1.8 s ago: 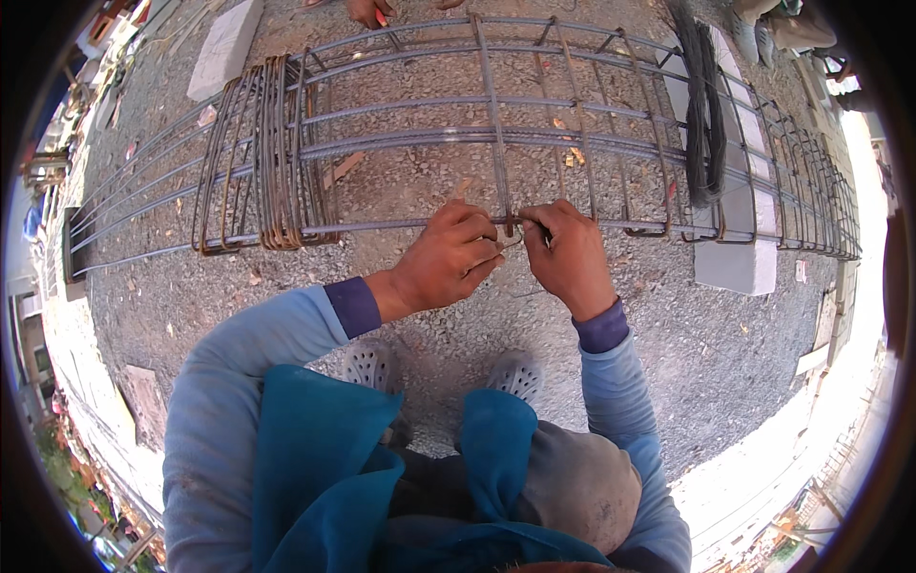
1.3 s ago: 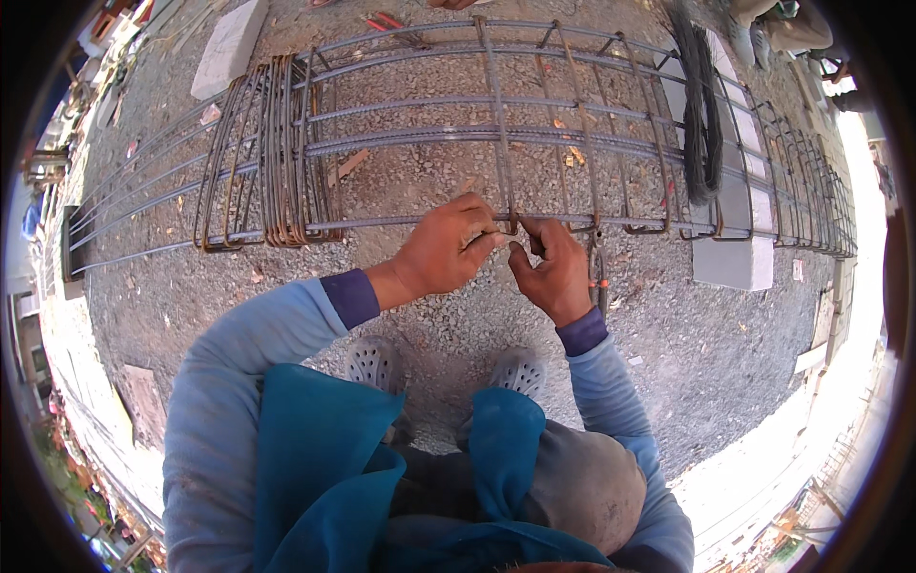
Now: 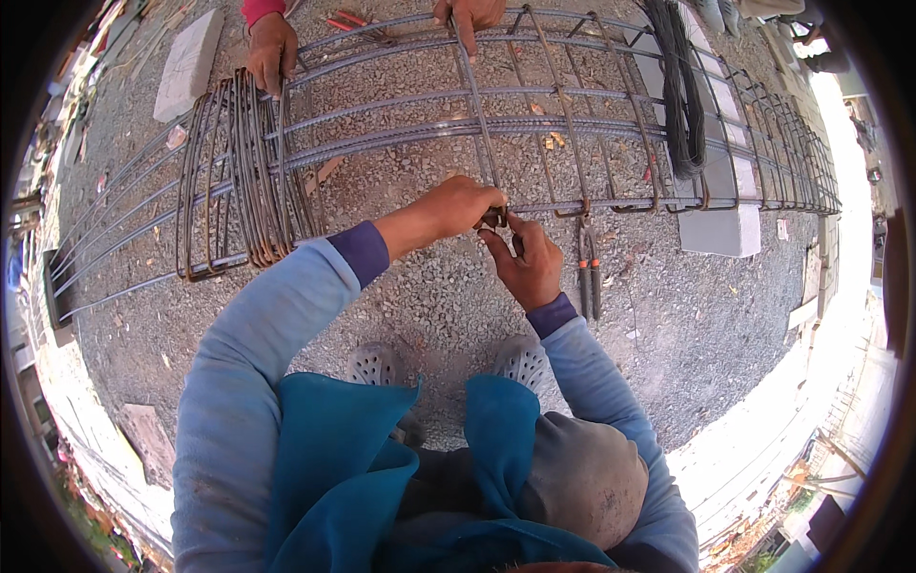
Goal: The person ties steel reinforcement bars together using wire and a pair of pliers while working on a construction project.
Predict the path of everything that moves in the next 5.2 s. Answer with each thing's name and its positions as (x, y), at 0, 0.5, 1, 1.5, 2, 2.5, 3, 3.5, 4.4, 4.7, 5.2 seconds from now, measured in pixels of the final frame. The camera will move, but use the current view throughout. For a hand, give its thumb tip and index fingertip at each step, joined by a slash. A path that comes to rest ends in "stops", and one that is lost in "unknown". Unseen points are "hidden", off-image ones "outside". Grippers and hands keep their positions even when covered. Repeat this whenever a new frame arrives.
pliers with black and orange handles: (588, 262) (588, 262) (588, 262) (597, 272) (568, 282) (569, 273) (548, 295) (523, 304) (510, 291) (530, 305) (555, 293)
thin tie wire strand: (499, 223) (494, 241) (534, 318) (543, 319) (546, 319) (548, 320) (534, 315) (501, 242) hidden hidden (620, 367)
left hand: (506, 209)/(492, 221) (511, 232)/(487, 229) (504, 238)/(490, 213) (500, 231)/(481, 210) (508, 229)/(487, 208) (510, 231)/(494, 209) (500, 228)/(491, 207) (479, 257)/(465, 216) (543, 249)/(532, 265) (542, 234)/(545, 263) (555, 218)/(573, 232)
right hand: (489, 231)/(509, 217) (493, 252)/(495, 249) (527, 262)/(520, 259) (584, 284)/(589, 280) (572, 307)/(565, 278) (585, 307)/(574, 246) (544, 314)/(555, 297) (526, 304)/(509, 323) (492, 323)/(499, 319) (535, 343)/(524, 345) (587, 350)/(590, 344)

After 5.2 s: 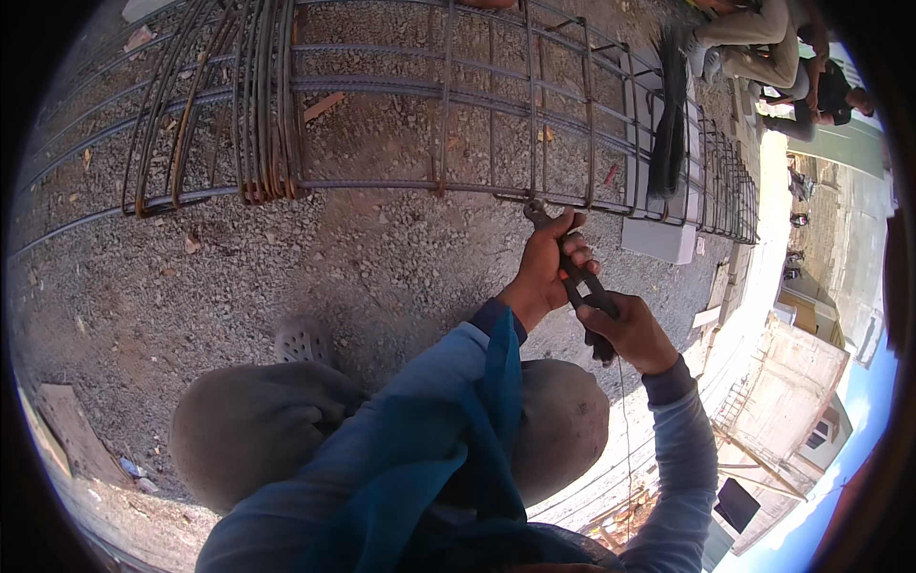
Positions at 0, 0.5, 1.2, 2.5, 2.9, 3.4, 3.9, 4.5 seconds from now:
pliers with black and orange handles: (571, 272) (593, 244) (518, 274) (581, 220) (551, 238) (625, 180) (611, 171) (611, 171)
thin tie wire strand: (613, 337) (608, 274) hidden (560, 206) (569, 180) (509, 281) (551, 285) (572, 308)
left hand: (566, 208)/(580, 223) (574, 201)/(583, 224) (540, 228)/(537, 252) (549, 227)/(547, 225) (533, 213)/(535, 223) (571, 236)/(560, 248) (613, 218)/(603, 223) (446, 209)/(424, 171)
right hand: (588, 321)/(584, 317) (616, 288)/(623, 266) (496, 314)/(492, 323) (573, 246)/(567, 242) (551, 274)/(540, 245) (621, 195)/(612, 188) (654, 196)/(655, 177) (604, 167)/(597, 144)

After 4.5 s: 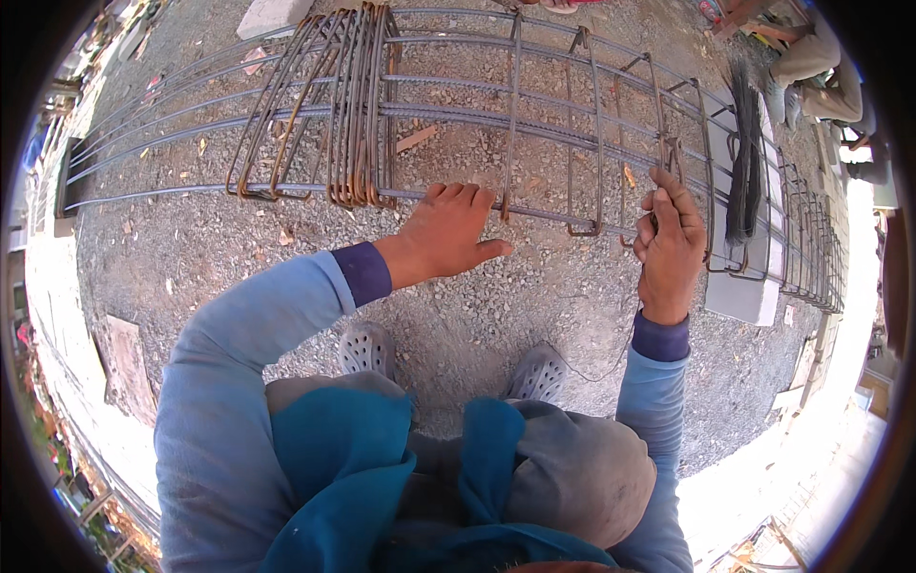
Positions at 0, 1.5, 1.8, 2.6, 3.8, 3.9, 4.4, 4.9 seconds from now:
thin tie wire strand: (624, 344) (534, 233) (542, 228) (672, 237) (528, 231) (522, 233) (505, 234) (515, 218)
rectangular steel stirrup: (512, 115) (485, 108) (525, 110) (513, 111) (512, 120) (516, 109) stops
left hand: (510, 233)/(493, 197) (488, 222)/(477, 170) (533, 234)/(538, 168) (495, 163)/(526, 194) (500, 233)/(499, 230) (502, 230)/(503, 232) (504, 231)/(500, 248) (503, 211)/(507, 211)
right hand: (658, 192)/(653, 170) (550, 204)/(560, 207) (552, 206)/(556, 208) (565, 220)/(561, 219) (552, 205)/(549, 206) (545, 207)/(545, 211) (502, 194)/(533, 211) (516, 200)/(535, 210)

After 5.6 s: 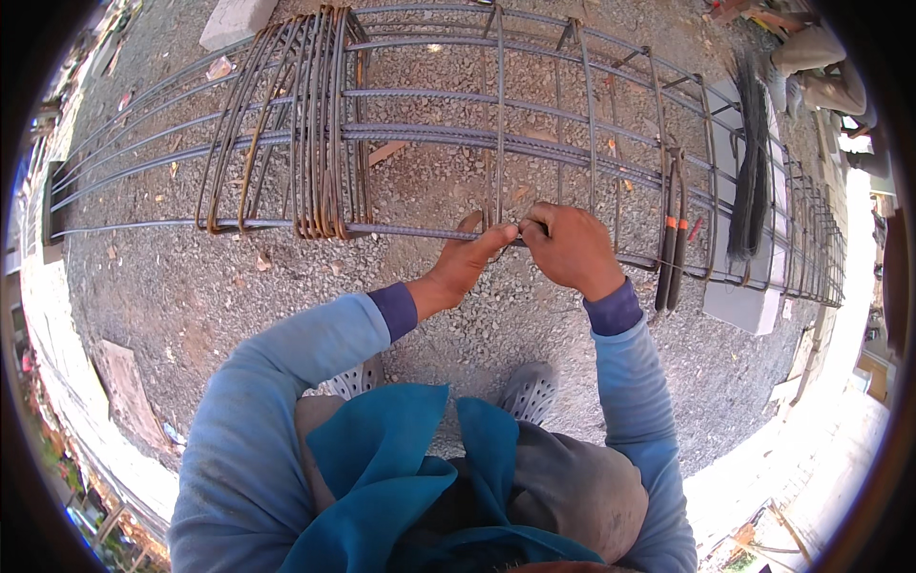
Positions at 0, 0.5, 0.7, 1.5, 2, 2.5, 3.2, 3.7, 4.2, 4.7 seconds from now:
thin tie wire strand: (637, 261) (508, 247) (507, 244) (498, 249) (492, 264) (484, 271) (497, 236) (489, 259) (502, 278) (485, 227)
left hand: (506, 227)/(487, 218) (507, 262)/(504, 269) (502, 261)/(506, 269) (491, 284)/(482, 282) (487, 267)/(481, 257) (475, 292)/(477, 284) (496, 193)/(488, 186) (473, 265)/(460, 267) (515, 277)/(498, 289) (456, 216)/(451, 207)
right hand: (530, 226)/(535, 230) (531, 227)/(525, 225) (527, 230)/(525, 227) (526, 225)/(532, 225) (506, 267)/(519, 250) (497, 249)/(518, 242) (498, 252)/(516, 250) (498, 246)/(519, 243) (502, 256)/(514, 245) (497, 246)/(510, 248)

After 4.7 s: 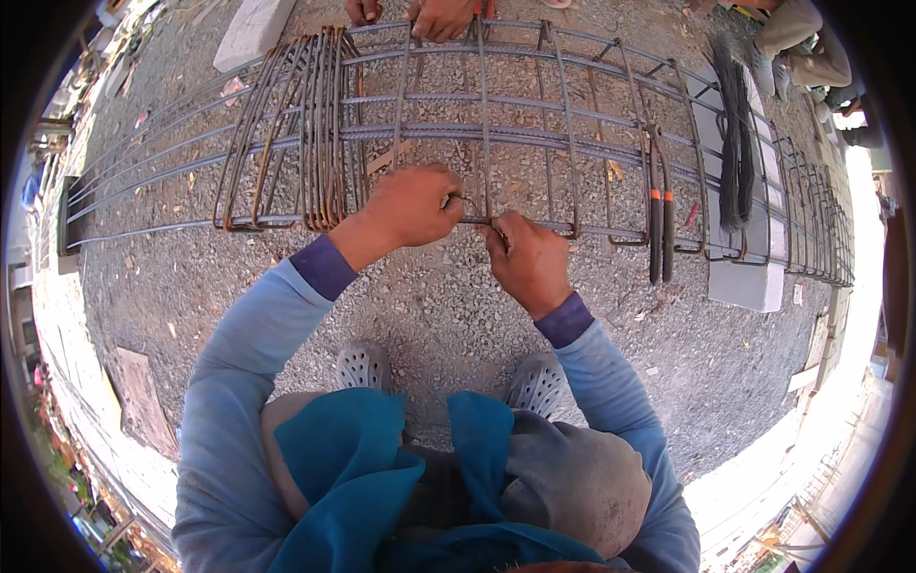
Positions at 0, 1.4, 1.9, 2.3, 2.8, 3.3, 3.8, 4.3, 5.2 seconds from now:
pliers with black and orange handles: (661, 199) (661, 199) (661, 199) (661, 199) (653, 195) (686, 223) (531, 326) (527, 326) (510, 328)
thin tie wire strand: (478, 213) (495, 236) (501, 239) (534, 313) (542, 310) (549, 315) (546, 310) (565, 320) (526, 315)
left hand: (451, 205)/(447, 199) (495, 215)/(477, 232) (507, 220)/(472, 236) (494, 206)/(473, 231) (498, 208)/(471, 222) (523, 210)/(495, 221) (525, 267)/(557, 285) (548, 267)/(558, 282) (538, 267)/(530, 291)
right hand: (490, 230)/(502, 231) (496, 251)/(504, 251) (505, 252)/(511, 256) (592, 240)/(611, 208) (635, 225)/(667, 190) (661, 247)/(677, 227) (523, 349)/(527, 339) (522, 343)/(545, 350) (493, 372)/(495, 376)

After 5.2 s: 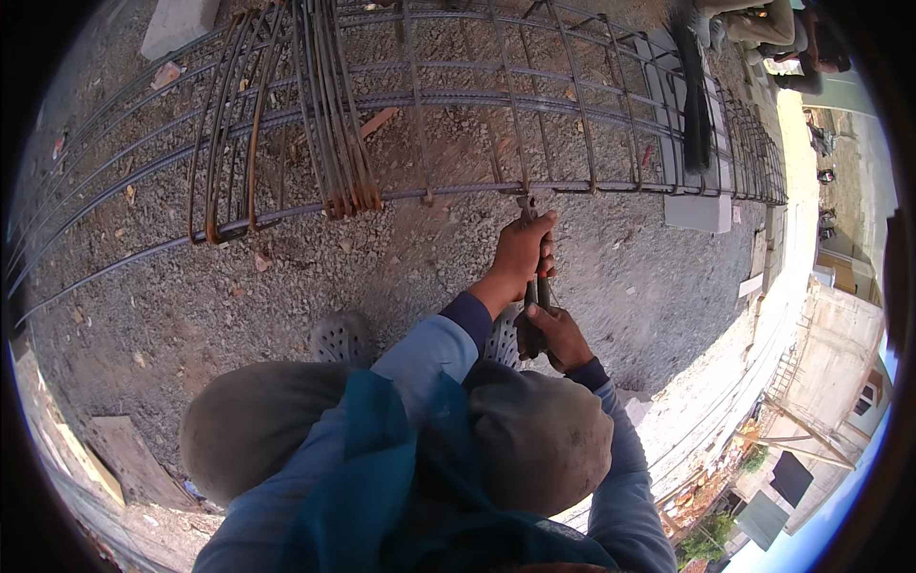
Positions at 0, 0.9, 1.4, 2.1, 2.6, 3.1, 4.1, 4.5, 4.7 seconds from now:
pliers with black and orange handles: (535, 272) (577, 183) (567, 178) (524, 250) (542, 265) (543, 248) (641, 149) (632, 136) (632, 136)
thin tie wire strand: (548, 258) hidden hidden hidden hidden hidden (588, 243) (579, 151) (584, 138)
left hand: (552, 215)/(548, 237) (504, 210)/(533, 219) (510, 158)/(507, 185) (470, 185)/(472, 190) (532, 222)/(542, 241) (534, 217)/(539, 233) (611, 183)/(602, 192) (575, 139)/(562, 162) (568, 126)/(560, 160)
right hand: (529, 314)/(526, 318) (637, 193)/(623, 164) (614, 181)/(602, 161) (518, 275)/(534, 258) (530, 314)/(520, 320) (516, 309)/(509, 287) (622, 167)/(623, 142) (608, 167)/(589, 155) (610, 155)/(603, 146)

